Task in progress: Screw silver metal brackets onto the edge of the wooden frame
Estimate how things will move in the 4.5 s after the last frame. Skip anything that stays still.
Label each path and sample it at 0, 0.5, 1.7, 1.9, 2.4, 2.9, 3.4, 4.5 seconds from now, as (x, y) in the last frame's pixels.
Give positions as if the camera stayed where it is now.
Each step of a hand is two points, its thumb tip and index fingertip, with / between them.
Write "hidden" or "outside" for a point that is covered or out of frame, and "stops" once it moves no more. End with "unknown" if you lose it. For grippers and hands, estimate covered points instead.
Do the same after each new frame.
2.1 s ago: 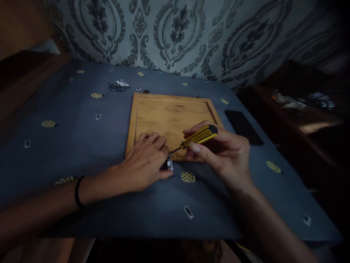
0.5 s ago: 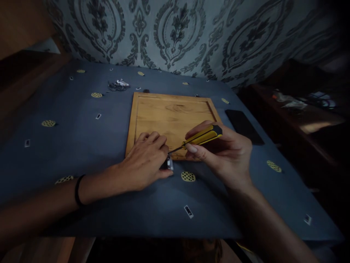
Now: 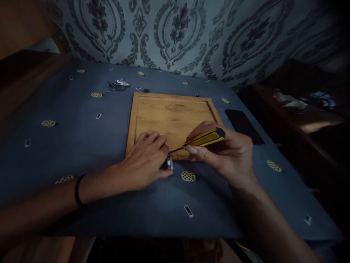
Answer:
yellow and black screwdriver: (201, 140) (201, 137) (203, 135) (200, 136) (199, 139) (222, 134) (204, 136) (199, 140)
right hand: (179, 150)/(189, 147) (180, 148)/(189, 139) (180, 142)/(193, 141) (179, 143)/(191, 142) (189, 143)/(185, 140) (208, 133)/(207, 135) (185, 141)/(194, 138) (184, 148)/(190, 146)

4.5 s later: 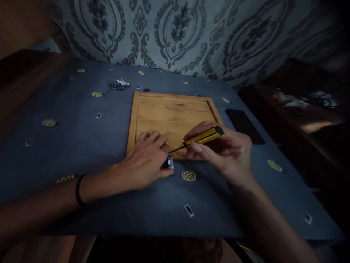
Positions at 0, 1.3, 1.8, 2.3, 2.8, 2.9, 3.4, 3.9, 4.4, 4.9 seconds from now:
yellow and black screwdriver: (200, 139) (202, 141) (201, 140) (201, 141) (201, 137) (201, 137) (215, 134) (203, 135) (201, 138) (202, 141)
right hand: (185, 147)/(192, 145) (182, 147)/(191, 147) (187, 144)/(186, 142) (179, 149)/(192, 145) (184, 145)/(192, 143) (183, 144)/(193, 143) (207, 133)/(207, 133) (187, 139)/(195, 137) (183, 143)/(191, 139) (181, 144)/(198, 150)

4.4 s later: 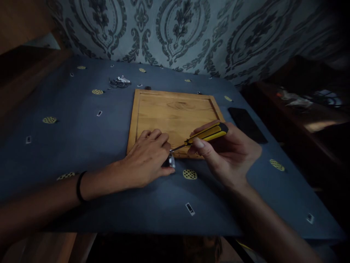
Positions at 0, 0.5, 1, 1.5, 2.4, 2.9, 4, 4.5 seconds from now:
yellow and black screwdriver: (203, 136) (204, 139) (211, 135) (206, 135) (204, 139) (202, 137) (206, 137) (205, 141)
right hand: (185, 141)/(193, 137) (182, 142)/(199, 148) (192, 134)/(209, 142) (185, 140)/(201, 143) (180, 145)/(200, 147) (196, 137)/(192, 135) (192, 140)/(205, 141) (192, 140)/(201, 145)

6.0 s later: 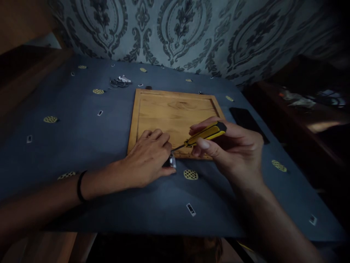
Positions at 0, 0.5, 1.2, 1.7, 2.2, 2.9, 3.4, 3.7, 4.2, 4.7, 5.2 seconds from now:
yellow and black screwdriver: (203, 135) (228, 138) (209, 138) (208, 140) (204, 139) (227, 134) (210, 137) (207, 138) (207, 140) (205, 143) (203, 139)
right hand: (191, 140)/(194, 137) (214, 135)/(225, 140) (188, 141)/(207, 145) (187, 144)/(205, 147) (191, 143)/(192, 137) (223, 130)/(217, 137) (198, 137)/(202, 143) (197, 137)/(200, 143) (189, 144)/(199, 146) (186, 146)/(196, 148) (190, 143)/(192, 139)

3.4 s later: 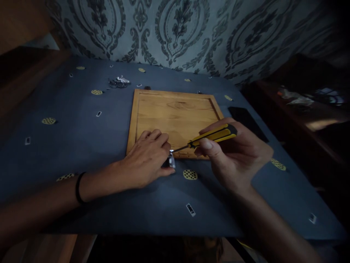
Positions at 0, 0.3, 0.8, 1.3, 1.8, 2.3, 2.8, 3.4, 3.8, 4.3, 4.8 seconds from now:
yellow and black screwdriver: (208, 137) (205, 138) (205, 140) (203, 143) (201, 139) (235, 135) (212, 137) (212, 138) (206, 143) (203, 142) (214, 136)
right hand: (196, 137)/(201, 143) (195, 137)/(198, 142) (187, 144)/(197, 146) (184, 146)/(194, 148) (189, 143)/(190, 139) (217, 131)/(223, 139) (190, 141)/(205, 144) (190, 142)/(205, 147) (184, 147)/(199, 147) (185, 146)/(195, 150) (197, 135)/(202, 139)

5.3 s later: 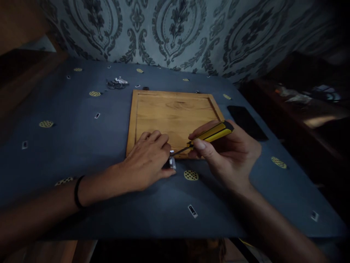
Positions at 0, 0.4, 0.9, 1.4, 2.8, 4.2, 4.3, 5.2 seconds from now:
yellow and black screwdriver: (207, 137) (206, 136) (208, 143) (230, 129) (208, 150) (227, 141) (219, 142) (206, 150)
right hand: (187, 141)/(196, 142) (187, 144)/(200, 127) (199, 143)/(199, 137) (243, 121)/(228, 116) (200, 152)/(197, 143) (217, 139)/(227, 136) (213, 139)/(222, 139) (190, 153)/(197, 149)

